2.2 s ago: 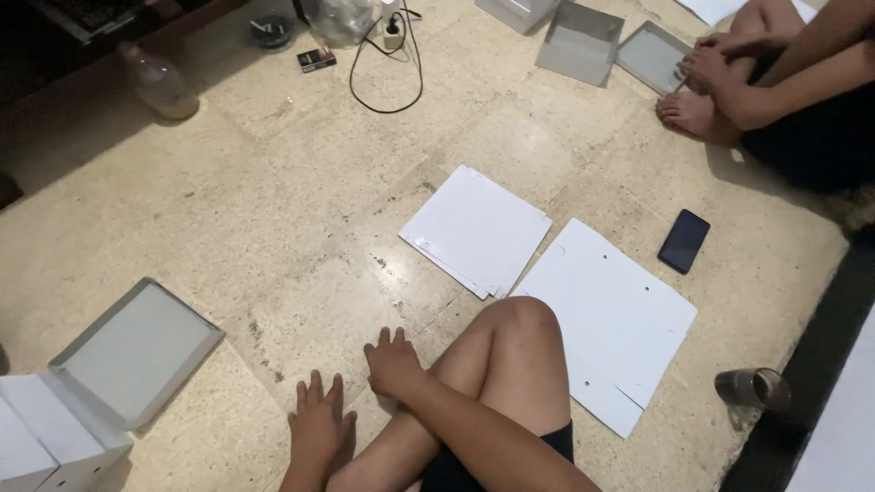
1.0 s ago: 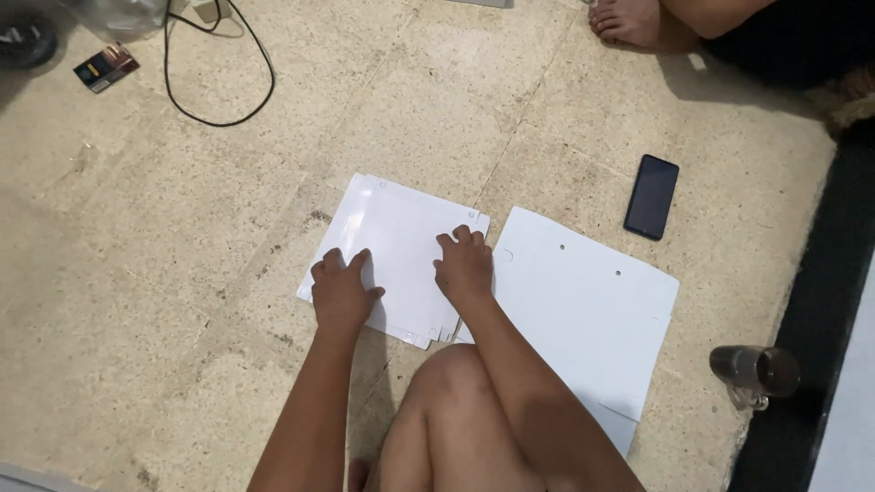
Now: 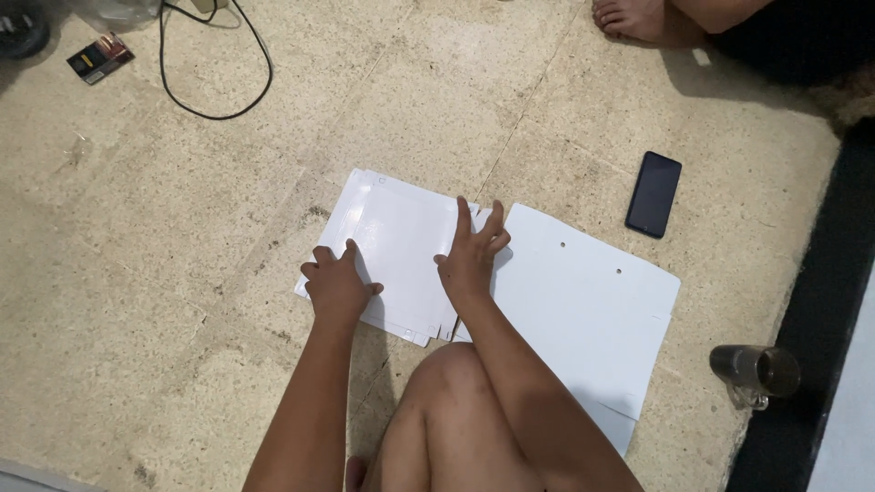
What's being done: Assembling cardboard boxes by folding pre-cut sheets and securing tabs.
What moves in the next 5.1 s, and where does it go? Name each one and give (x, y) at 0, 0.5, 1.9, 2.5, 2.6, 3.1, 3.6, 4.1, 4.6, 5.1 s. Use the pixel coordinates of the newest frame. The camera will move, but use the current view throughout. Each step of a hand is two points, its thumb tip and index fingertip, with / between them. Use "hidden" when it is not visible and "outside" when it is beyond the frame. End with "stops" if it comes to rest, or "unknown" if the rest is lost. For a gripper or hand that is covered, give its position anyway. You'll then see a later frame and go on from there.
square white and grey pre-cut cardboard sheet: (392, 254) (391, 257) (224, 467) outside outside outside outside (199, 491) (196, 484) (199, 475)
left hand: (376, 287)/(347, 247) (376, 291)/(346, 252) outside outside outside outside outside/(215, 476) outside/(190, 473) (266, 478)/(199, 453) (268, 468)/(203, 444)
right hand: (441, 256)/(462, 203) (461, 249)/(474, 244) (298, 418)/(299, 392) (289, 426)/(296, 401) (287, 424)/(294, 402) (282, 429)/(288, 406) (281, 439)/(273, 430) (311, 431)/(323, 422) (246, 394)/(271, 383) (213, 368)/(239, 355)

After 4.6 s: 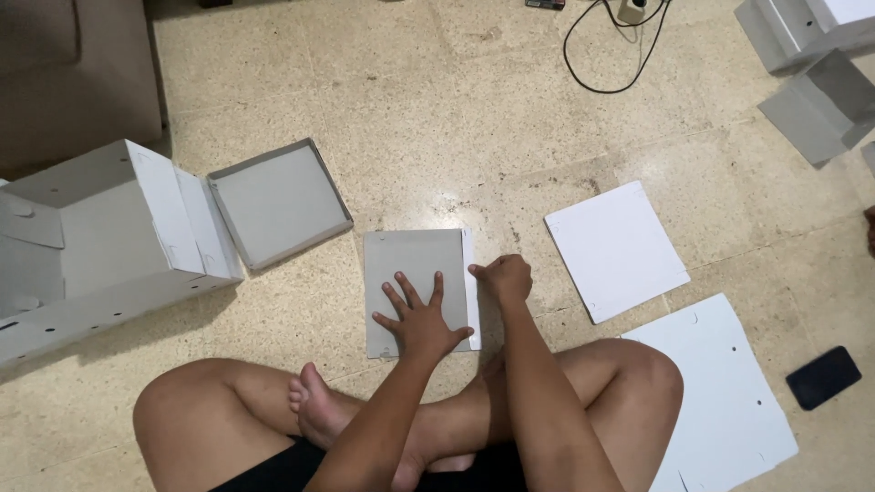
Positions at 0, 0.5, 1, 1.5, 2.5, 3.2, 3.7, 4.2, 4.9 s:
square white and grey pre-cut cardboard sheet: (421, 292) (423, 290) (421, 289) (425, 293) (424, 302) (414, 308) (404, 295) (400, 306) (412, 297)
left hand: (472, 330)/(438, 276) (472, 326)/(439, 274) (471, 324)/(438, 272) (438, 331)/(425, 286) (421, 342)/(394, 313) (464, 334)/(416, 300) (440, 334)/(412, 296) (428, 307)/(395, 282) (444, 321)/(418, 297)
right hand: (473, 269)/(491, 277) (468, 235)/(487, 242) (477, 324)/(491, 327) (479, 332)/(480, 285) (474, 339)/(473, 292) (475, 340)/(467, 298) (373, 347)/(381, 334) (353, 369)/(366, 351) (361, 272)/(380, 261)

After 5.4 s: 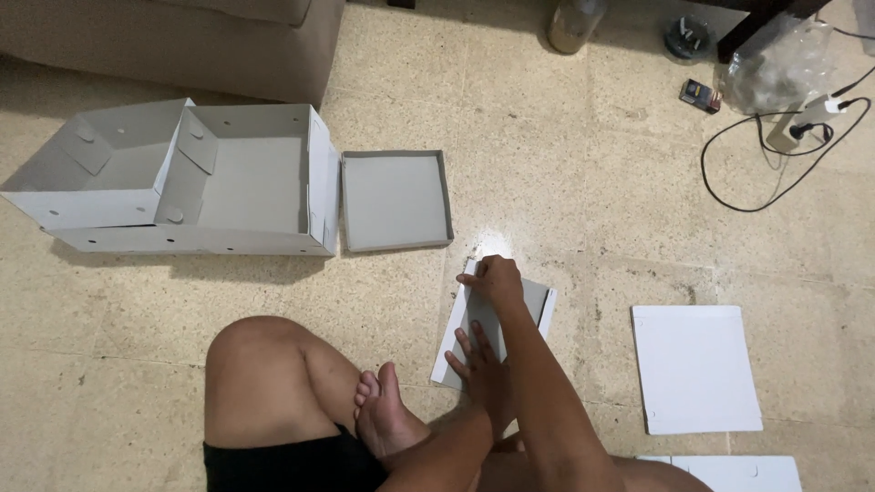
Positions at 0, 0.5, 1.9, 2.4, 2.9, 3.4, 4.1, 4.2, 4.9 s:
square white and grey pre-cut cardboard sheet: (494, 331) (500, 333) (506, 343) (506, 339) (518, 329) (525, 312) stops
left hand: (527, 371)/(504, 332) (530, 389)/(513, 346) (527, 423)/(531, 348) (535, 421)/(540, 343) (483, 392)/(542, 343) (516, 346)/(520, 338) (512, 364)/(546, 312) (530, 365)/(563, 300) (532, 365)/(583, 290)
right hand: (460, 282)/(480, 285) (445, 348)/(465, 330) (549, 383)/(534, 365) (549, 373)/(558, 338) (569, 367)/(574, 360) (541, 388)/(551, 371) (545, 379)/(552, 364) (545, 377)/(552, 365) (557, 357)/(566, 353)

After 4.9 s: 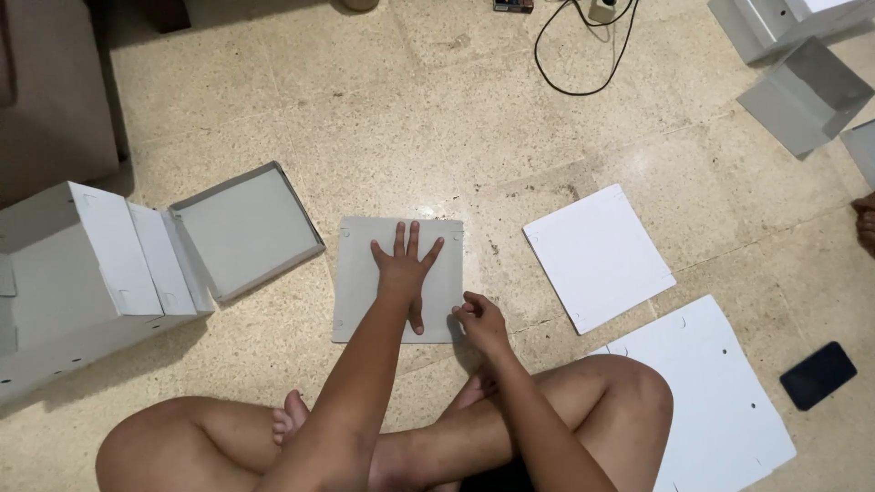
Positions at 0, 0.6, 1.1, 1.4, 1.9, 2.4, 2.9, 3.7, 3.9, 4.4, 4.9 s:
left hand: (418, 335)/(441, 240) (415, 337)/(442, 242) (417, 335)/(450, 242) (417, 328)/(448, 242) (404, 314)/(445, 239) (404, 312)/(441, 238) (430, 328)/(441, 240) unknown
right hand: (453, 310)/(467, 299) (450, 316)/(461, 292) (439, 324)/(444, 293) (436, 328)/(449, 300) (442, 296)/(448, 270) (455, 289)/(452, 261) (444, 354)/(450, 336) (469, 333)/(463, 334) (462, 334)/(455, 334) (454, 340)/(464, 343) (454, 338)/(464, 339)

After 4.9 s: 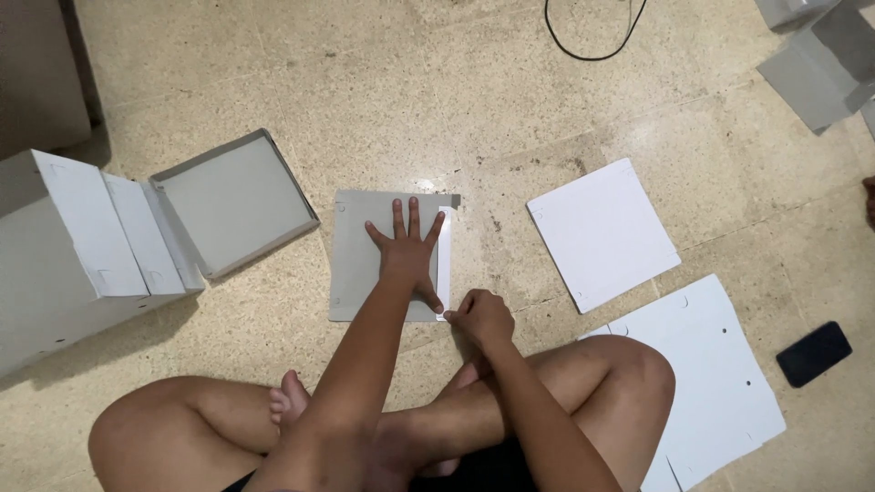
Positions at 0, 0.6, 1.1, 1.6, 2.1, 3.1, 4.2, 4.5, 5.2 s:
square white and grey pre-cut cardboard sheet: (391, 257) (388, 259) (386, 257) (388, 257) (388, 258) (399, 275) stops
left hand: (442, 309)/(441, 215) (438, 307)/(441, 217) (437, 306)/(440, 211) (440, 305)/(440, 210) (439, 304)/(438, 205) (439, 309)/(450, 232) (338, 321)/(335, 303) (338, 319)/(339, 302) (343, 308)/(342, 299)
right hand: (451, 318)/(461, 320) (440, 314)/(442, 253) (457, 252)/(473, 204) (453, 249)/(455, 203) (448, 253)/(446, 209) (456, 275)/(456, 249) (453, 289)/(460, 259) stops

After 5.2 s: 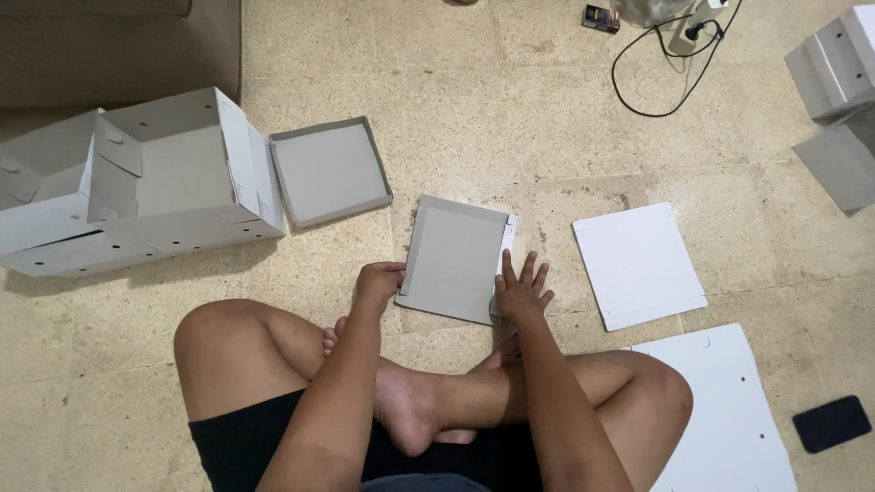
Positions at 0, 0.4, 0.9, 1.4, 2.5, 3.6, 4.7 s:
left hand: (403, 274)/(404, 268) (417, 281)/(418, 275) (485, 320)/(447, 281) (470, 330)/(449, 286) (470, 301)/(451, 277) (457, 313)/(439, 291) (458, 302)/(450, 277)
right hand: (501, 274)/(508, 253) (501, 272)/(508, 251) (500, 274)/(508, 252) (415, 292)/(417, 285) (424, 232)/(431, 209) (430, 221)/(436, 223) (438, 201)/(438, 215)

